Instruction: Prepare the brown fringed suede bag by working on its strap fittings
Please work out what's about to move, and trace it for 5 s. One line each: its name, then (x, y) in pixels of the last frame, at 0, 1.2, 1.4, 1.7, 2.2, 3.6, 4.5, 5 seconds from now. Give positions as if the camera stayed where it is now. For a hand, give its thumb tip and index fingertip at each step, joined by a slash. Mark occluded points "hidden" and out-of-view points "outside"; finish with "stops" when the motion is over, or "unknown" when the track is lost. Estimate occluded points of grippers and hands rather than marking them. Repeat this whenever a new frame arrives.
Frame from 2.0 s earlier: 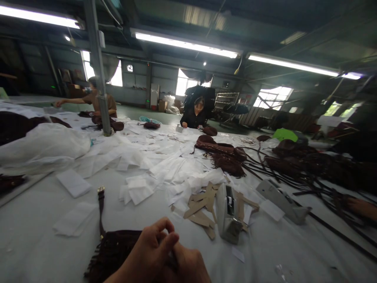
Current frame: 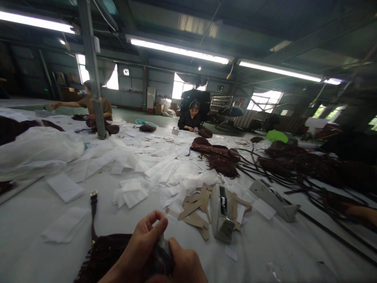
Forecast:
brown fringed suede bag: (108, 255) (108, 255) (108, 255) (108, 255) (108, 255) (137, 253) (106, 251) (111, 244)
plastic-wrapped coiled strap: (161, 256) (159, 254) (164, 253) (159, 241) (166, 256) (130, 214) (145, 228) (148, 237)
left hand: (168, 215)/(162, 223) (156, 210)/(162, 224) (173, 232)/(168, 238) (154, 206)/(152, 222) (171, 228)/(167, 233) (133, 187)/(126, 193) (131, 187)/(133, 205) (143, 201)/(152, 208)
right hand: outside/(162, 256) (161, 251)/(164, 248) (153, 261)/(159, 244) (155, 242)/(161, 246) (148, 264)/(161, 254) (179, 248)/(192, 207) (145, 244)/(153, 225) (152, 239)/(155, 241)

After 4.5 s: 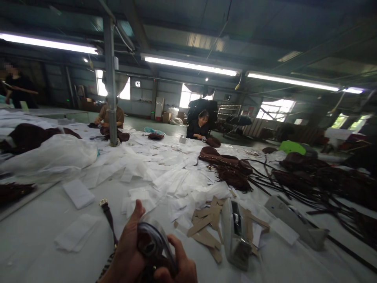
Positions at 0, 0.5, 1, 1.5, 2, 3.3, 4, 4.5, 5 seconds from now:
brown fringed suede bag: (115, 269) (120, 261) (115, 269) (118, 262) stops
plastic-wrapped coiled strap: (154, 245) (157, 256) (163, 250) (167, 254) (165, 261) (163, 248) (168, 255) (165, 271) (170, 271)
left hand: (142, 200)/(143, 219) (153, 215)/(161, 223) (158, 215)/(156, 228) (172, 225)/(167, 231) (170, 227)/(173, 233) (160, 212)/(155, 217) (172, 225)/(167, 231) (170, 244)/(156, 264) (169, 251)/(165, 258)
right hand: (155, 264)/(162, 241) (161, 258)/(163, 260) (160, 251)/(165, 255) (156, 259)/(162, 252) (168, 260)/(170, 264) (161, 244)/(166, 251) (168, 251)/(170, 254) (172, 268)/(177, 267) (167, 273)/(170, 260)

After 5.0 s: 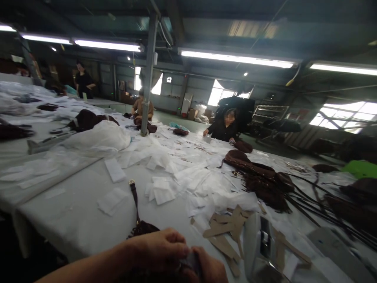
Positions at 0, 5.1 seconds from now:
plastic-wrapped coiled strap: (187, 266) (180, 262)
left hand: (189, 246)/(183, 251) (174, 262)/(176, 258)
right hand: (184, 266)/(187, 255) (176, 263)/(164, 264)

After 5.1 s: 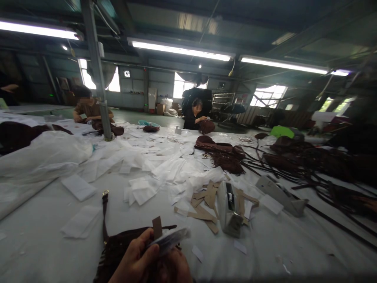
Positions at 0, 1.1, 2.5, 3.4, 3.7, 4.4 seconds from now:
plastic-wrapped coiled strap: (168, 241) (165, 244) (167, 254) (168, 262) (171, 261) (165, 258)
small tan cardboard piece: (157, 228) (157, 228) (169, 234) (170, 243) (167, 235) hidden
left hand: (162, 243)/(165, 239) (162, 239)/(167, 240) (169, 234)/(170, 246) (173, 239)/(176, 251) (171, 254)/(173, 250) (171, 250)/(170, 263)

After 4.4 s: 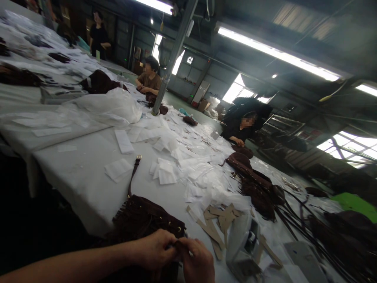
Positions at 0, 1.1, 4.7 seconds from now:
plastic-wrapped coiled strap: (175, 253) (172, 257) (173, 243)
left hand: (183, 250)/(177, 261) (178, 235)/(175, 243) (176, 229)/(170, 240)
right hand: (181, 241)/(177, 243) (181, 247)/(178, 237) (172, 244)/(167, 251)

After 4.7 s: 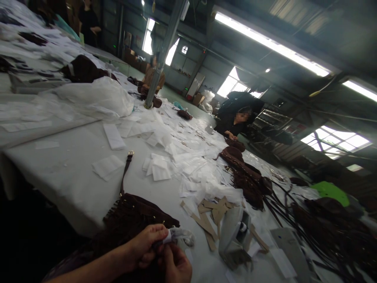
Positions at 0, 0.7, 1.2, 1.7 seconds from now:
plastic-wrapped coiled strap: (167, 240) (169, 243) (170, 239) (160, 195)
left hand: (170, 226)/(165, 238) (169, 232)/(168, 227) (170, 221)/(170, 217) (161, 193)/(164, 189)
right hand: (166, 241)/(162, 247) (174, 251)/(183, 240) unknown

